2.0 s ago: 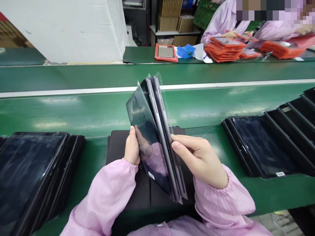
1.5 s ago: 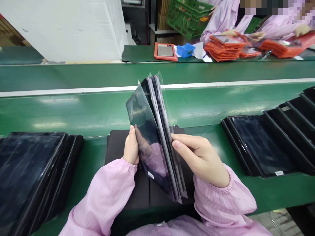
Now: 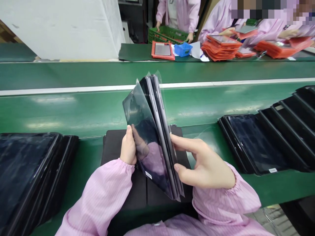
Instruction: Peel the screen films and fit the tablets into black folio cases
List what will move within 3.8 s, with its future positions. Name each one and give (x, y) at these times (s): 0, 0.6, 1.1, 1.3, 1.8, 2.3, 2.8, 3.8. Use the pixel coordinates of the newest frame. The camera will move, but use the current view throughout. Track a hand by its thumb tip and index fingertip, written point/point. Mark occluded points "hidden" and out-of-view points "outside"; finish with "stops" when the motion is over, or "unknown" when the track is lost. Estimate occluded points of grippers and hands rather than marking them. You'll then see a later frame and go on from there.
right hand: (178, 163)/(155, 133) (179, 160)/(157, 142) (176, 156)/(157, 139) (169, 149)/(155, 131) (168, 150)/(155, 130) (168, 155)/(153, 138) (171, 157)/(154, 143) (177, 164)/(155, 143)

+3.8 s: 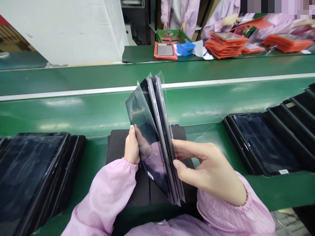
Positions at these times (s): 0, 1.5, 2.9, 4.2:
right hand: (178, 162)/(156, 141) (176, 161)/(169, 147) (172, 171)/(159, 137) (177, 176)/(161, 142)

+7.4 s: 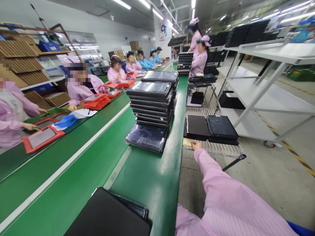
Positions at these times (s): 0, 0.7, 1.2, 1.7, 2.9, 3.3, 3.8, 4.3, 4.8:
right hand: (191, 139)/(193, 139) (134, 148)/(135, 146) outside outside outside outside outside outside outside

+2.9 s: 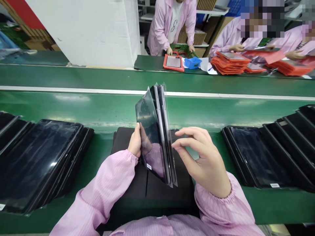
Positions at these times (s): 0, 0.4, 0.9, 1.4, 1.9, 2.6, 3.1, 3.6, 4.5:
small round sticker: hidden hidden (167, 143) (167, 141) (169, 140) (168, 145) (173, 152) stops
right hand: (177, 145)/(174, 148) (178, 142)/(174, 145) (174, 142)/(170, 144) (174, 140)/(169, 143) (176, 141)/(171, 142) (171, 145)/(170, 137) (177, 156)/(175, 143) (175, 152)/(177, 143) (176, 167)/(174, 149)

